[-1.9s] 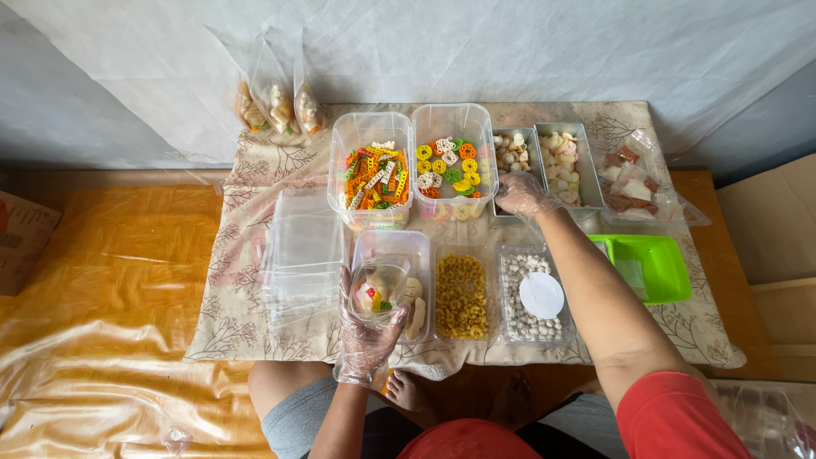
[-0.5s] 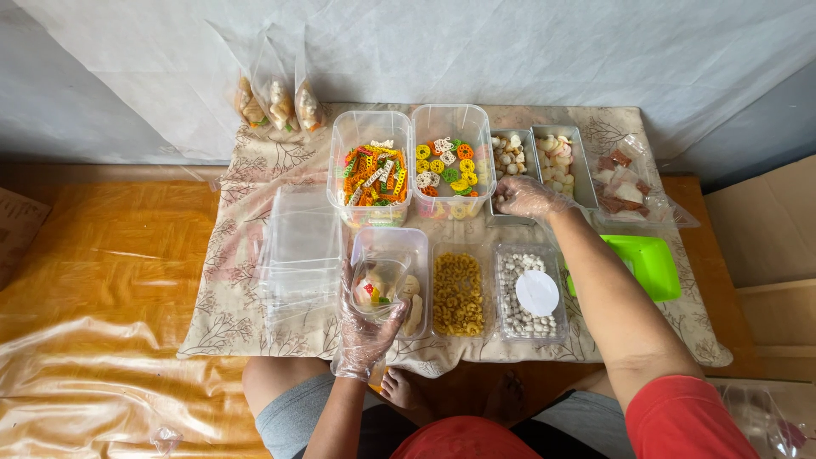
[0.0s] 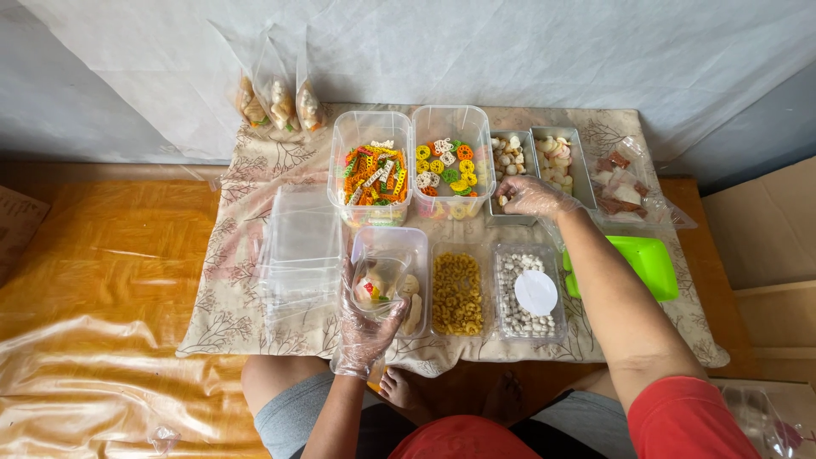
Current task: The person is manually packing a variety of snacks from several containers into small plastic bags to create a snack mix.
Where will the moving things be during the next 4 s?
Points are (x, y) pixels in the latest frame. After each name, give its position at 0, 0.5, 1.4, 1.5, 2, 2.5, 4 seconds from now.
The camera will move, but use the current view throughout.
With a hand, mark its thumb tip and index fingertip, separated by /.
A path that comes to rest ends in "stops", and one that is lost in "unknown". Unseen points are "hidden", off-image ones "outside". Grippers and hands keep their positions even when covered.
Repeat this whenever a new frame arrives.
handful of round white and brown crackers: (504, 199) (503, 199) (500, 199) (501, 197) (506, 191) (468, 188) hidden
right hand: (505, 213)/(501, 198) (501, 208)/(499, 189) (492, 211)/(494, 196) (492, 208)/(495, 194) (508, 187)/(508, 176) (477, 193)/(463, 171) (385, 274)/(379, 255)

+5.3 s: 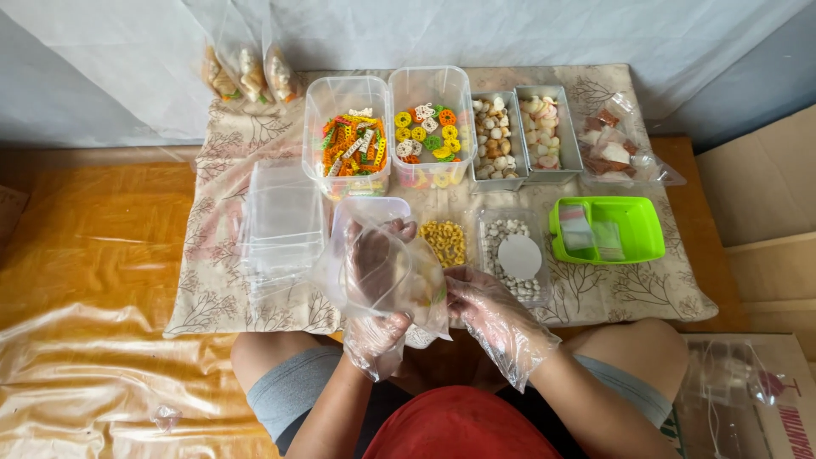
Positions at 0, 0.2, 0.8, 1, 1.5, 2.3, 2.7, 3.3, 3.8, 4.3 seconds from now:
clear zip bag of mixed snacks: (398, 275) (397, 278) (397, 278) (393, 270) (407, 283) (423, 283) (450, 310) (473, 284) (448, 272) (480, 281)
left hand: (412, 317)/(361, 218) (425, 323)/(364, 226) (420, 334)/(348, 225) (331, 260)/(404, 219) (376, 238)/(428, 218) (427, 229)/(441, 235) (437, 239)/(440, 252) (431, 247)/(438, 264) (429, 244)/(428, 251) (427, 235)/(439, 248)
right hand: (450, 281)/(436, 279) (450, 284)/(437, 284) (443, 281)/(433, 285) (458, 273)/(442, 272) (459, 265)/(450, 263) (456, 266)/(453, 266) (455, 278)/(438, 283) (456, 277)/(443, 250) (463, 239)/(456, 256) (440, 288)/(459, 239)

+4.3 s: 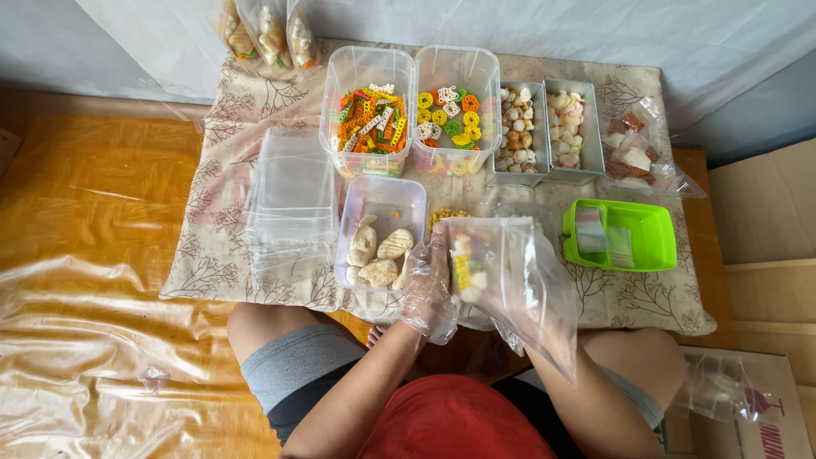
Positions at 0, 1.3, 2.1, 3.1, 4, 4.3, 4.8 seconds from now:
clear zip bag of mixed snacks: (500, 270) (486, 255) (493, 193) (500, 189) (488, 191) (475, 187) (496, 171)
left hand: (449, 218)/(457, 233) (436, 226)/(448, 253) (406, 202)/(431, 221) (411, 212)/(430, 222) (428, 208)/(422, 174) (483, 225)/(448, 200) (449, 198)/(451, 170)
right hand: (457, 274)/(485, 225) (469, 264)/(463, 258) (521, 260)/(500, 233) (491, 258)/(496, 254) (514, 232)/(512, 231) (505, 222)/(504, 223) (517, 207)/(514, 201)

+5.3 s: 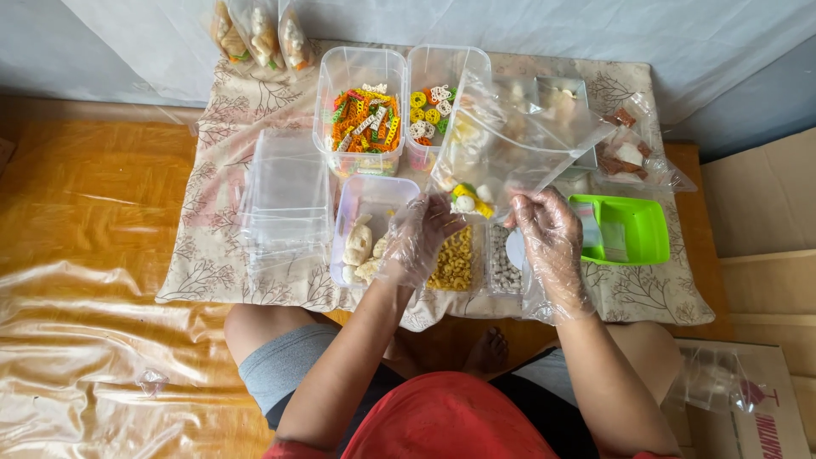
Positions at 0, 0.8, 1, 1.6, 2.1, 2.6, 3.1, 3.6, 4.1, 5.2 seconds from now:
clear zip bag of mixed snacks: (504, 153) (485, 133) (479, 132) (468, 169) (465, 166) (462, 169) (460, 161) (462, 154) stops
left hand: (421, 191)/(438, 203) (448, 141)/(431, 111) (449, 151)/(434, 125) (442, 167)/(431, 153) (450, 173)/(440, 144) (456, 176)/(461, 145) (437, 164)/(438, 134) (421, 167)/(409, 135) (382, 206)/(367, 178) (396, 156)/(383, 132)
right hand: (517, 199)/(512, 197) (508, 161)/(506, 157) (504, 161)/(504, 161) (484, 176)/(488, 175) (488, 168)/(492, 158) (478, 184)/(470, 154) (486, 169)/(485, 155) (514, 177)/(525, 154) (572, 213)/(581, 196) (561, 101)/(560, 81)

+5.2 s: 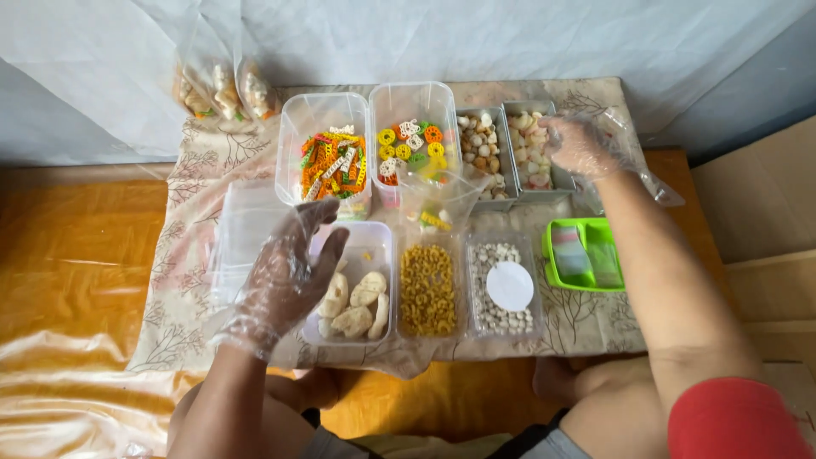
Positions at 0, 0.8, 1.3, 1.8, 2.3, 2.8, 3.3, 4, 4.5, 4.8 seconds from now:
clear zip bag of mixed snacks: (437, 203) (437, 203) (437, 203) (437, 203) (437, 203) (464, 189) (463, 189) (467, 191) stops
handful of pale pink-edged crackers: hidden hidden hidden (545, 148) (557, 150) (489, 145) (439, 148) (546, 134) (573, 151) (557, 139)
left hand: (344, 231)/(335, 203) (381, 218)/(375, 191) (384, 220)/(377, 199) (385, 225)/(388, 202) (407, 215)/(405, 188) (438, 201)/(442, 168) (430, 204)/(437, 170) (435, 206)/(438, 168) (436, 203)/(442, 170) (438, 200)/(439, 162)
right hand: (543, 146)/(540, 127) (529, 151)/(529, 139) (534, 154)/(528, 143) (543, 149)/(545, 143) (555, 146)/(560, 143) (489, 133)/(495, 123) (430, 148)/(427, 139) (548, 126)/(551, 130) (574, 136)/(575, 138) (551, 124)/(554, 128)

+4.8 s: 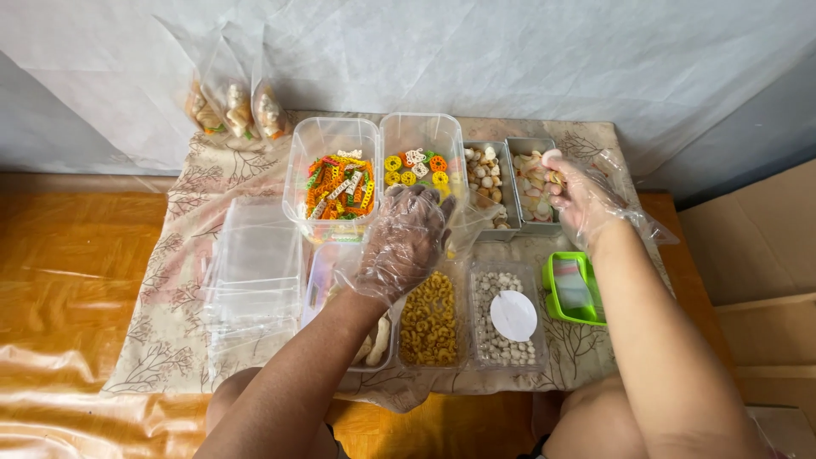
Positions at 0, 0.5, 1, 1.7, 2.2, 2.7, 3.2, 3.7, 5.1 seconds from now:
handful of pale pink-edged crackers: (553, 170) (459, 191) (474, 188) (454, 189) hidden hidden hidden hidden hidden
left hand: (447, 228)/(448, 191) (449, 237)/(451, 203) (448, 233)/(451, 205) (439, 230)/(451, 209) (435, 239)/(449, 209) (427, 228)/(445, 205) (435, 221)/(443, 200) (436, 226)/(441, 203) (444, 226)/(447, 196)
right hand: (548, 156)/(550, 160) (462, 199)/(466, 199) (463, 175)/(462, 176) (453, 198)/(447, 189) (456, 197)/(449, 195) (457, 195)/(449, 194) (455, 195)/(448, 195) (452, 198)/(444, 192) (531, 204)/(527, 198)

